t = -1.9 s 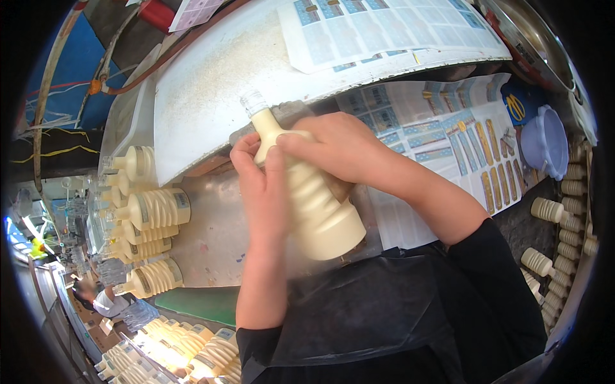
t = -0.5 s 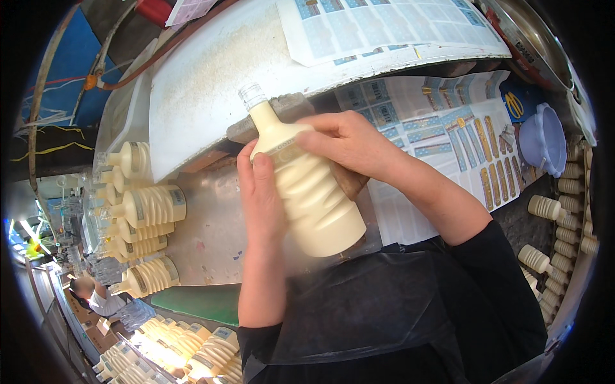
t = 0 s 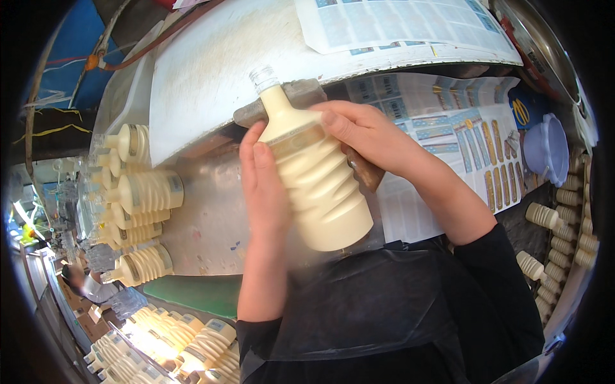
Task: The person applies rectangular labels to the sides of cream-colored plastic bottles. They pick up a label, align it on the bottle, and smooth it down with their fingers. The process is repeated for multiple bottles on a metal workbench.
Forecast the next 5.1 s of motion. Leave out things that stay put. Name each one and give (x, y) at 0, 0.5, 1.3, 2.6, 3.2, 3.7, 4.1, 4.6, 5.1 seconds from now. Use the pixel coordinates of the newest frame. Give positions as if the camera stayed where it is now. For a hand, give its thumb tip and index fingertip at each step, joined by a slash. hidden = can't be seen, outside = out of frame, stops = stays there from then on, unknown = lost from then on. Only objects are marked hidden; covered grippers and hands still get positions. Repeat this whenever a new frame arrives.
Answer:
cream ribbed bottle: (313, 178) (314, 178) (314, 178) (316, 167) (313, 175) (318, 167) (314, 163) (310, 168) (309, 171)
brown flat scraper: (366, 170) (363, 183) (319, 107) hidden (284, 96) (337, 107) (345, 105) (355, 103) (442, 73)
gold oblong label: (295, 140) (297, 140) (294, 143) (309, 130) (289, 139) (299, 131) (304, 124) (291, 129) (288, 138)
left hand: (252, 144)/(262, 125) (282, 139)/(268, 123) (257, 146)/(265, 126) (252, 155)/(284, 130) (236, 143)/(290, 121) (261, 137)/(294, 127) (248, 144)/(279, 130) (260, 148)/(287, 133) (305, 201)/(268, 169)
right hand: (319, 123)/(308, 113) (314, 146)/(315, 117) (325, 107)/(320, 79) (293, 209)/(283, 204) (298, 95)/(292, 65) (345, 114)/(344, 90) (256, 177)/(244, 160) (365, 103)/(369, 75) (430, 28)/(427, 26)

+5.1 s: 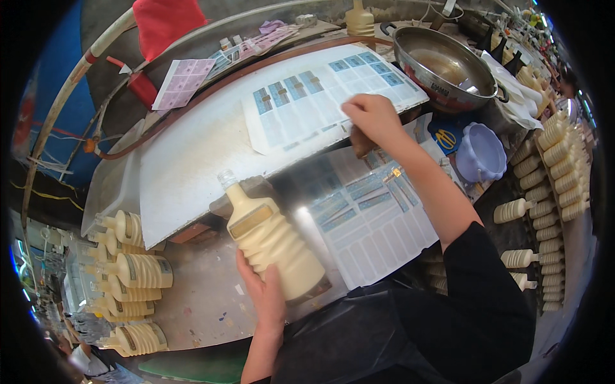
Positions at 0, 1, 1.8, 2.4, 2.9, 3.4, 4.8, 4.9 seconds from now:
brown flat scraper: (362, 141) (367, 162) hidden hidden (344, 281) (345, 280) (348, 279) (351, 279)
gold oblong label: (252, 221) (255, 212) (251, 214) (252, 208) stops
wide blue label with gold emblem: (310, 83) (340, 105) (279, 290) (292, 276) stops
left hand: (272, 266)/(240, 247) (282, 274)/(243, 254) (273, 290)/(245, 257) (270, 269)/(247, 254) (269, 275)/(253, 257) (271, 273)/(253, 256) (292, 283)/(256, 260) (302, 284)/(254, 263)
right hand: (345, 108)/(345, 105) (342, 140)/(345, 120) (320, 288)/(312, 287) (333, 264)/(321, 266) (305, 258)/(299, 246) (306, 259)/(298, 245) (310, 255)/(301, 240) (315, 250)/(305, 236)

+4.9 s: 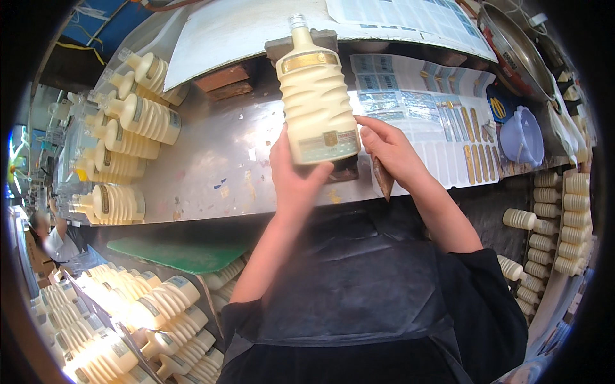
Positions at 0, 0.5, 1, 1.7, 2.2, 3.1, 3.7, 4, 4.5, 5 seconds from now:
brown flat scraper: (382, 178) (387, 172) (381, 194) (372, 185) (373, 185) (339, 130) (371, 130) (375, 115) (357, 126) (331, 142)
wide blue label with gold emblem: (328, 144) (336, 142) (311, 148) (323, 148) (325, 148) (319, 150) (326, 147) (330, 145) (342, 142) (342, 143)
left hand: (329, 164)/(285, 124) (336, 163)/(297, 125) (306, 167)/(287, 127) (299, 145)/(288, 128) (302, 149)/(285, 127) (297, 141)/(284, 121) (307, 150)/(288, 123) (323, 161)/(290, 124) (326, 156)/(298, 122) (327, 153)/(307, 122)
right hand: (360, 127)/(349, 117) (367, 130)/(353, 120) (364, 149)/(342, 123) (345, 142)/(345, 119) (350, 139)/(349, 119) (354, 133)/(358, 109) (373, 134)/(381, 111) (374, 125)/(377, 107) (353, 175)/(345, 168) (349, 174)/(336, 160)

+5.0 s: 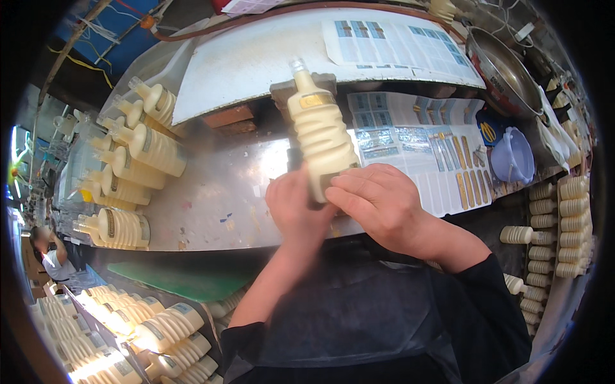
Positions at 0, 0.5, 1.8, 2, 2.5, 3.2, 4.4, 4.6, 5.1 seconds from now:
brown flat scraper: (332, 182) (370, 178) (364, 193) (366, 190) (367, 182) hidden (385, 162) (372, 148) (370, 152)
wide blue label with gold emblem: (341, 181) (341, 182) (330, 183) (324, 183) (326, 180) (352, 174) (347, 176) hidden hidden
left hand: (327, 190)/(309, 162) (333, 198)/(307, 162) (304, 180)/(292, 166) (294, 180)/(291, 164) (311, 191)/(288, 163) (332, 188)/(312, 162) (343, 187)/(317, 156) (337, 153)/(309, 125) (320, 130)/(282, 111)
right hand: (348, 210)/(337, 198) (367, 175)/(373, 159) (367, 183)/(366, 172) (368, 183)/(370, 170) (373, 173)/(374, 159) (338, 227)/(330, 215) (375, 127)/(364, 132) (344, 114)/(337, 128) (346, 109)/(341, 126)

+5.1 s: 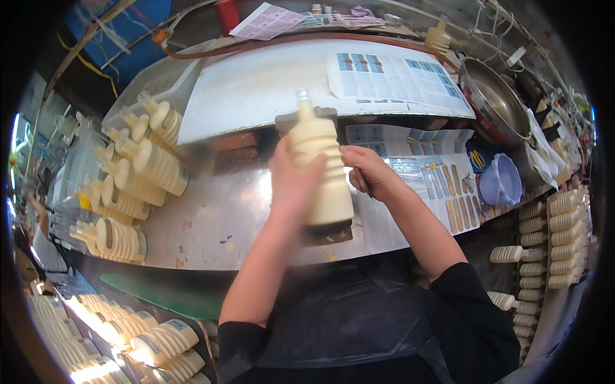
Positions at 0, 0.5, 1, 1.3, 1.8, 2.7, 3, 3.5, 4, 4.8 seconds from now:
cream ribbed bottle: (319, 167) (310, 175) (308, 175) (309, 173) (313, 174) (320, 174) stops
brown flat scraper: (364, 182) (361, 210) (408, 231) (412, 247) hidden hidden hidden (373, 162) (357, 181) (358, 177)
narrow blue label strip: (409, 168) (409, 168) (412, 178) (406, 199) (400, 228) (306, 129) (309, 126) (315, 134) (317, 131) (310, 132)
left hand: (320, 161)/(284, 141) (298, 176)/(278, 154) (289, 175)/(277, 157) (295, 185)/(274, 159) (298, 184)/(279, 160) (293, 140)/(290, 137) (294, 143)/(292, 142) (284, 144)/(288, 140) (289, 145)/(287, 138) (292, 146)/(289, 139)
right hand: (344, 142)/(338, 158) (350, 170)/(343, 176) (412, 203)/(414, 190) (413, 226)/(412, 209) (409, 257)/(403, 243) (350, 142)/(331, 137) (348, 143)/(336, 138) (359, 149)/(346, 138) (329, 141)/(328, 139) (330, 139)/(332, 139)

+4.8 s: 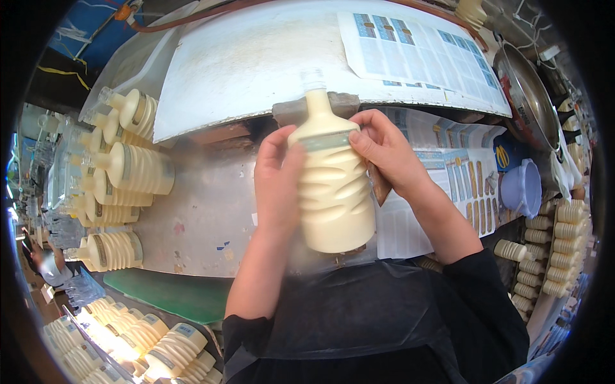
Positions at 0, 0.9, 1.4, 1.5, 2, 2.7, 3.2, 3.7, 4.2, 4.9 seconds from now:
brown flat scraper: (380, 183) (398, 184) (389, 194) (387, 195) (390, 208) (386, 228) (389, 193) (377, 184) (374, 184) (372, 185)
narrow blue label strip: (325, 141) (336, 141) (338, 140) (336, 140) (334, 146) (321, 149) (323, 141) stops
left hand: (296, 142)/(293, 129) (324, 170)/(301, 137) (335, 173)/(297, 139) (335, 173)/(296, 139) (326, 176)/(296, 138) (311, 173)/(304, 138) (304, 161)/(286, 133) (292, 138)/(291, 131) (290, 139)/(290, 130) (286, 137)/(289, 129)
right hand: (348, 134)/(348, 128) (375, 135)/(359, 129) (366, 148)/(355, 130) (365, 149)/(354, 131) (365, 160)/(358, 133) (366, 173)/(358, 136) (363, 142)/(350, 119) (348, 132)/(346, 125) (345, 132)/(343, 126) (343, 132)/(342, 126)

